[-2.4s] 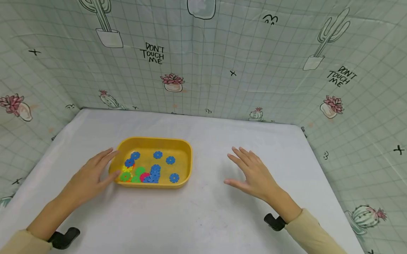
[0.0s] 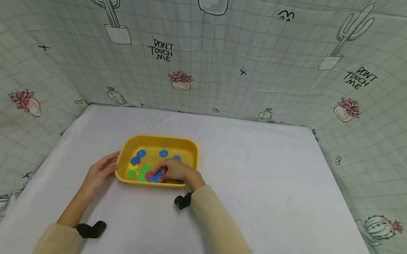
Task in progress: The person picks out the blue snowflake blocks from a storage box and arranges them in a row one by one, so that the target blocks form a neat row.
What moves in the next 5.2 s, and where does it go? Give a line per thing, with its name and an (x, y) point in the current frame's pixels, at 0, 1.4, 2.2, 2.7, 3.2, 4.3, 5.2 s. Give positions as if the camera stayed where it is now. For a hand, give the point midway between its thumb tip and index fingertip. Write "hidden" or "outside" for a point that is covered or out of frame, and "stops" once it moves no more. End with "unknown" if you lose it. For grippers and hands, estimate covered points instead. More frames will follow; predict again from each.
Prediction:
blue snowflake block: (158, 176) (159, 171) (193, 160) (218, 160) (222, 161) stops
right hand: (159, 177) (163, 173) (197, 156) (222, 155) (226, 158) (227, 156) (223, 155)

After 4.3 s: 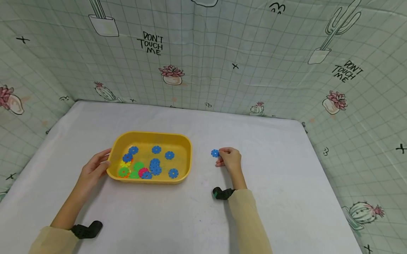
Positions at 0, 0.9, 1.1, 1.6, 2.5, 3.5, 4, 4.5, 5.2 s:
right hand: (220, 150) (216, 150) (210, 152) (178, 160) (156, 159) (157, 170) (158, 171) (158, 171) (158, 166)

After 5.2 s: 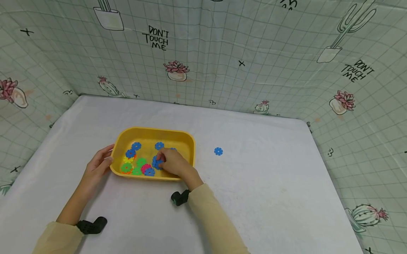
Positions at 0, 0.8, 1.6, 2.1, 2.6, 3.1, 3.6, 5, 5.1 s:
blue snowflake block: (158, 164) (160, 148) (204, 143) (225, 146) (232, 150) stops
right hand: (161, 162) (163, 147) (209, 142) (229, 145) (236, 149) stops

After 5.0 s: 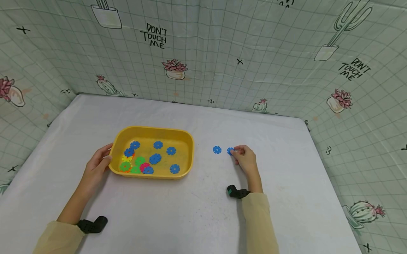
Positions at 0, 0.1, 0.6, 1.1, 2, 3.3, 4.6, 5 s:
right hand: (234, 149) (234, 150) (228, 150) (207, 154) (168, 158) (156, 158) (157, 157) (156, 154)

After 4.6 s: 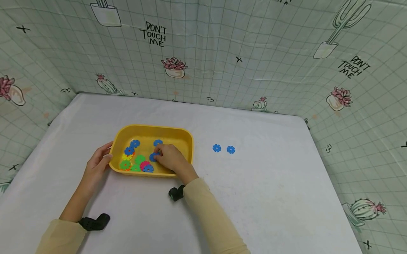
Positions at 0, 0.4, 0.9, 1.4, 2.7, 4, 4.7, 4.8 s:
blue snowflake block: (154, 157) (152, 154) (151, 146) (159, 144) (229, 151) (244, 151) stops
right hand: (157, 155) (156, 152) (156, 145) (165, 144) (233, 151) (248, 151) stops

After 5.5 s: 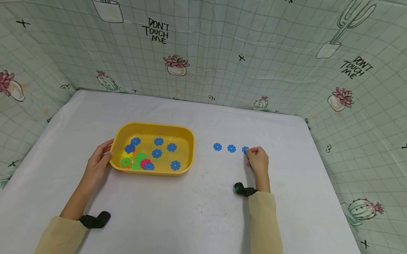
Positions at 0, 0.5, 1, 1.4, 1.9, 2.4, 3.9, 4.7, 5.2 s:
right hand: (249, 150) (241, 152) (215, 154) (192, 159) (167, 160) (154, 158) (152, 166) stops

